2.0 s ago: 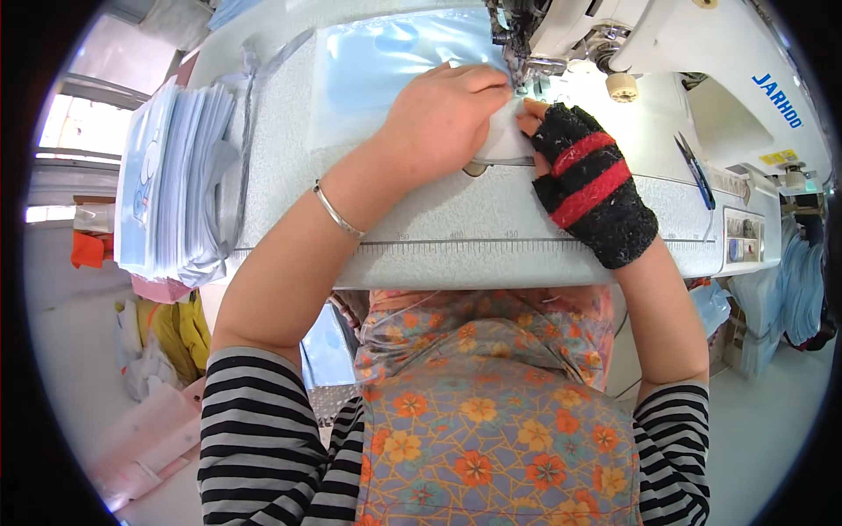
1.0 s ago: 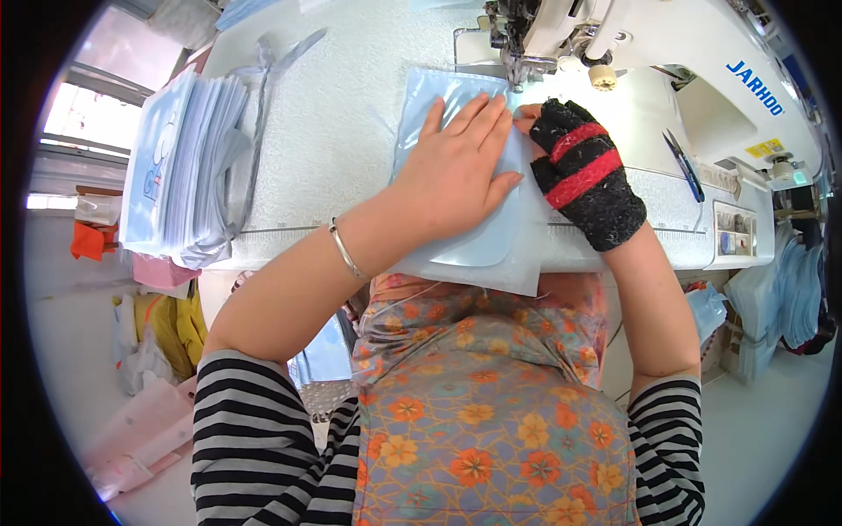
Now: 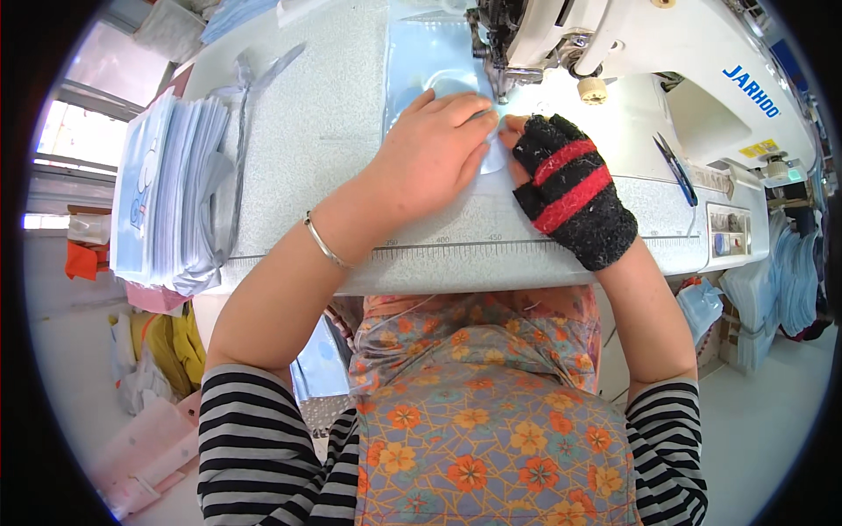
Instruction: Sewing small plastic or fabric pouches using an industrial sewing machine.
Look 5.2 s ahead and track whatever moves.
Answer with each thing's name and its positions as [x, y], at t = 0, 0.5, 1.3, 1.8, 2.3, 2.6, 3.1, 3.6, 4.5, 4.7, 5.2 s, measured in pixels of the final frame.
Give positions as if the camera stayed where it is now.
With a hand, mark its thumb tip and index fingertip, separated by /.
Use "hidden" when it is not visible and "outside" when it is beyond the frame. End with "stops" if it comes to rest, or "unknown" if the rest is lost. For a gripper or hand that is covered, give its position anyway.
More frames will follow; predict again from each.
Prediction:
light blue plastic pouch: [441, 95] [431, 66] [407, 103] [401, 78] [390, 74] [306, 310] [319, 365] stops
blue plastic pouch with cartoon print: [139, 184] [139, 184] [139, 184] [139, 184] [139, 184] [139, 184] [139, 184] [167, 133] [201, 145] [413, 168] [418, 208]
left hand: [478, 148]/[491, 121] [466, 135]/[486, 109] [489, 174]/[492, 143] [479, 132]/[487, 110] [411, 120]/[417, 110] [337, 352]/[340, 327] [218, 292]/[200, 277] [144, 200]/[141, 205] [151, 173]/[154, 141] [420, 228]/[428, 204] [475, 177]/[474, 145]
right hand: [522, 169]/[506, 139] [510, 171]/[503, 131] [526, 159]/[507, 133] [527, 148]/[511, 126] [529, 135]/[520, 129] [543, 126]/[531, 120] [555, 122]/[543, 111] [547, 131]/[534, 120] [540, 131]/[527, 121] [546, 171]/[526, 153] [525, 229]/[501, 208]

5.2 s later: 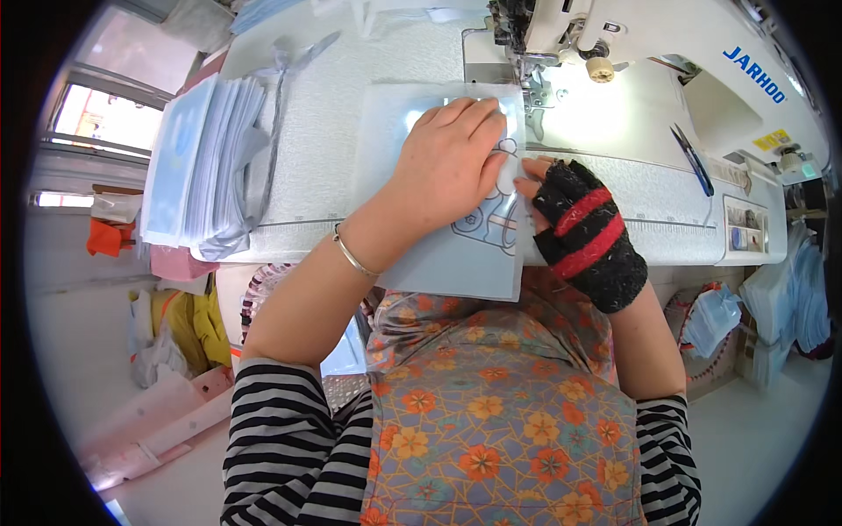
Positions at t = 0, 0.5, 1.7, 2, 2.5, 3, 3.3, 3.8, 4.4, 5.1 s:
blue plastic pouch with cartoon print: [445, 191] [462, 177] [459, 119] [453, 79] [444, 46] [439, 42] [428, 128] [438, 136] [426, 89] [418, 70]
left hand: [498, 157]/[498, 127] [519, 142]/[520, 105] [516, 184]/[522, 147] [503, 160]/[518, 140] [489, 110]/[508, 97] [475, 85]/[469, 80] [490, 119]/[489, 101] [498, 146]/[510, 102] [487, 121]/[511, 109] [479, 102]/[508, 90]
right hand: [546, 209]/[523, 186] [556, 125]/[535, 105] [553, 147]/[532, 130] [554, 147]/[532, 127] [553, 140]/[528, 117] [556, 136]/[534, 116] [546, 140]/[521, 117] [548, 169]/[525, 133] [551, 157]/[523, 122] [551, 143]/[524, 112]

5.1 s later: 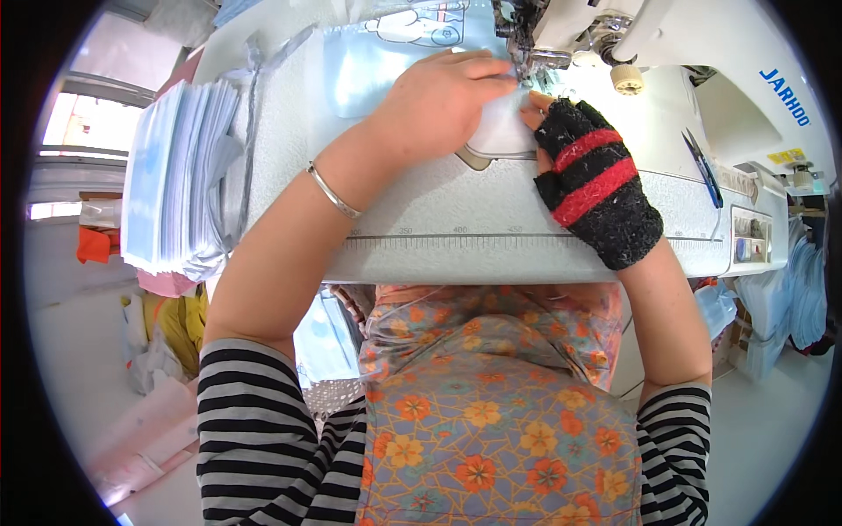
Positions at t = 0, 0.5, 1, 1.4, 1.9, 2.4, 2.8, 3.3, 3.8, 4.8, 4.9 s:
blue plastic pouch with cartoon print: [405, 63] [426, 148] [473, 179] [467, 130] [457, 68] [432, 60] [422, 88] [415, 53] [407, 40] [243, 388] [243, 388]
left hand: [474, 100]/[507, 87] [459, 124]/[481, 110] [520, 187]/[510, 118] [512, 161]/[516, 113] [487, 122]/[511, 101] [487, 136]/[503, 100] [514, 179]/[524, 135] [509, 128]/[510, 106] [424, 76]/[431, 59] [187, 304]/[171, 292] [172, 282]/[155, 269]
right hand: [554, 148]/[525, 113] [554, 146]/[528, 117] [555, 159]/[529, 125] [553, 156]/[532, 124] [538, 161]/[527, 124] [532, 160]/[529, 113] [553, 142]/[536, 121] [555, 139]/[538, 123] [558, 129]/[547, 119] [587, 118]/[571, 103] [585, 117]/[570, 103]

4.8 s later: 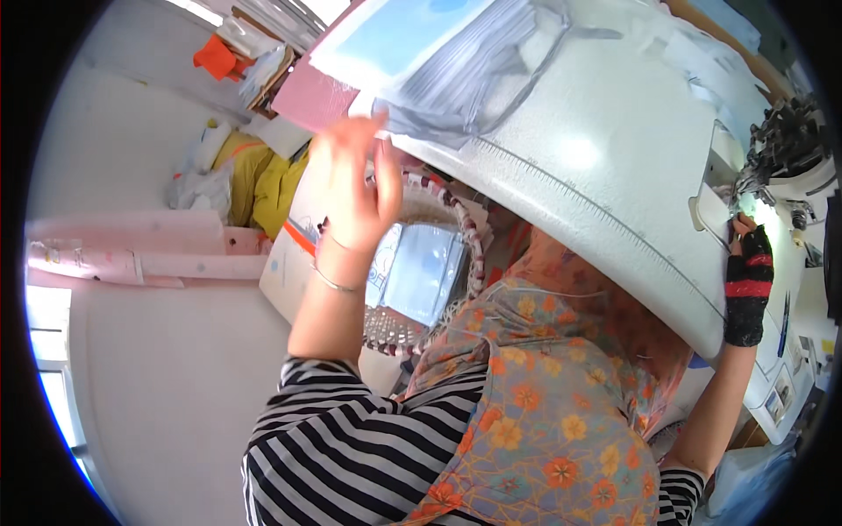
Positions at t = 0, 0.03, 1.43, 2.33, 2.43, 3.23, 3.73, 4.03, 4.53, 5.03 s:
light blue plastic pouch: [395, 37] [395, 37] [648, 242] [663, 234] [664, 234] [703, 162] [714, 134] [713, 133] [668, 165] [675, 170]
bunch of translucent plastic trimmings: [705, 90] [705, 90] [705, 90] [705, 90] [705, 90] [705, 90] [705, 90] [705, 90] [705, 90] [678, 73]
left hand: [374, 146]/[375, 122] [384, 114]/[382, 88] [700, 241]/[708, 234] [705, 223]/[721, 207] [705, 220]/[723, 204] [697, 228]/[712, 221] [700, 193]/[721, 194] [700, 194]/[719, 194] [697, 207]/[704, 196] [650, 70]/[647, 64]
right hand: [738, 241]/[736, 224] [738, 240]/[735, 224] [702, 286]/[703, 262] [723, 257]/[720, 236] [720, 263]/[717, 242] [717, 264]/[718, 230] [721, 245]/[723, 215] [719, 244]/[722, 214] [728, 243]/[727, 218] [726, 245]/[720, 219]

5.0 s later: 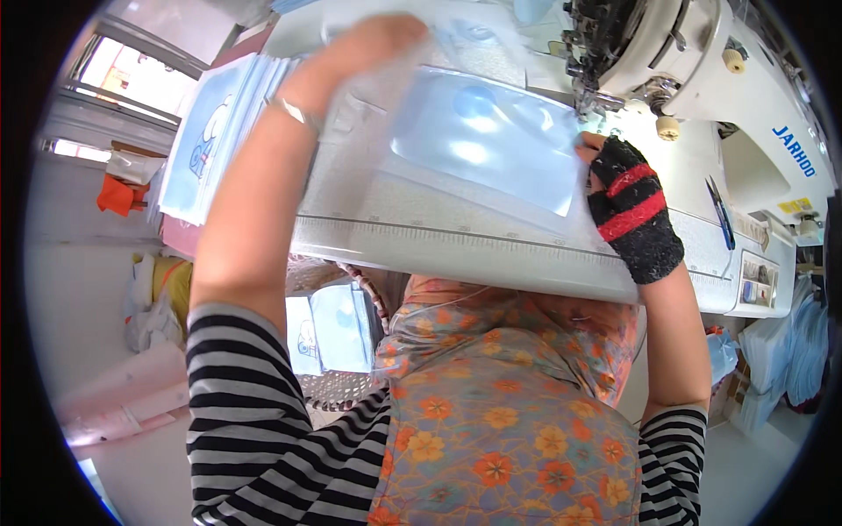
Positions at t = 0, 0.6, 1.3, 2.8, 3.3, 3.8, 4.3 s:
light blue plastic pouch: [482, 139] [489, 154] [494, 157] [484, 78] [492, 69] [492, 69] [495, 175]
bunch of translucent plastic trimmings: [428, 39] [427, 36] [427, 36] [427, 36] outside outside outside
left hand: [428, 47]/[430, 41] [564, 179]/[573, 143] [562, 173]/[575, 133] [548, 143]/[562, 128] [426, 1]/outside outside [509, 166]/[509, 140]
right hand: [601, 174]/[579, 152] [599, 178]/[583, 155] [596, 186]/[583, 163] [600, 179]/[582, 151] [599, 183]/[582, 159] [591, 191]/[575, 163] [604, 169]/[590, 152]

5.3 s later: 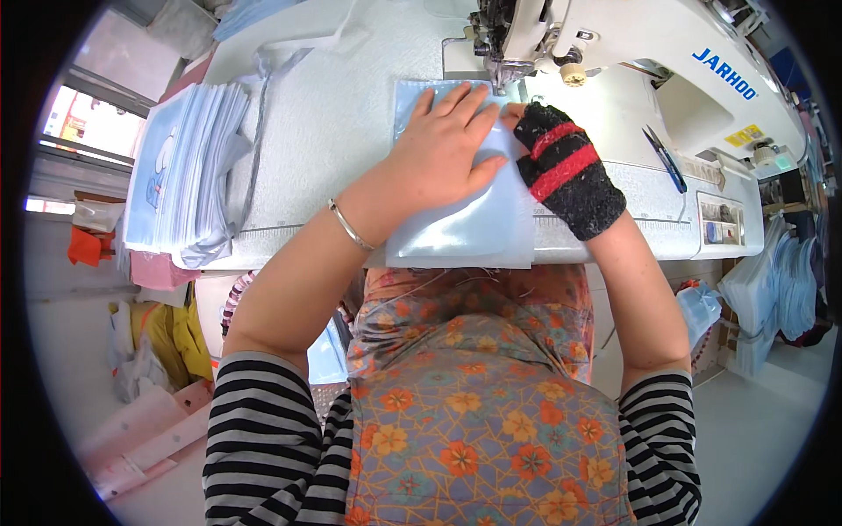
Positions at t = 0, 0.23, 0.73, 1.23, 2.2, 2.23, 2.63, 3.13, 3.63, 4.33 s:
light blue plastic pouch: [454, 171] [452, 152] [446, 98] [438, 63] [410, 97] [412, 98] [414, 97] [410, 75] [405, 53] [286, 305]
left hand: [492, 161]/[490, 108] [494, 177]/[490, 126] [478, 147]/[490, 123] [469, 119]/[486, 100] [483, 156]/[486, 118] [485, 157]/[488, 120] [491, 164]/[493, 134] [482, 138]/[492, 109] [427, 90]/[435, 68] [310, 341]/[308, 310]
right hand: [526, 155]/[507, 119] [530, 163]/[508, 131] [527, 160]/[507, 131] [507, 157]/[503, 116] [523, 145]/[504, 110] [524, 145]/[505, 111] [525, 147]/[504, 123] [523, 146]/[504, 117] [531, 132]/[514, 120] [539, 117]/[526, 110]

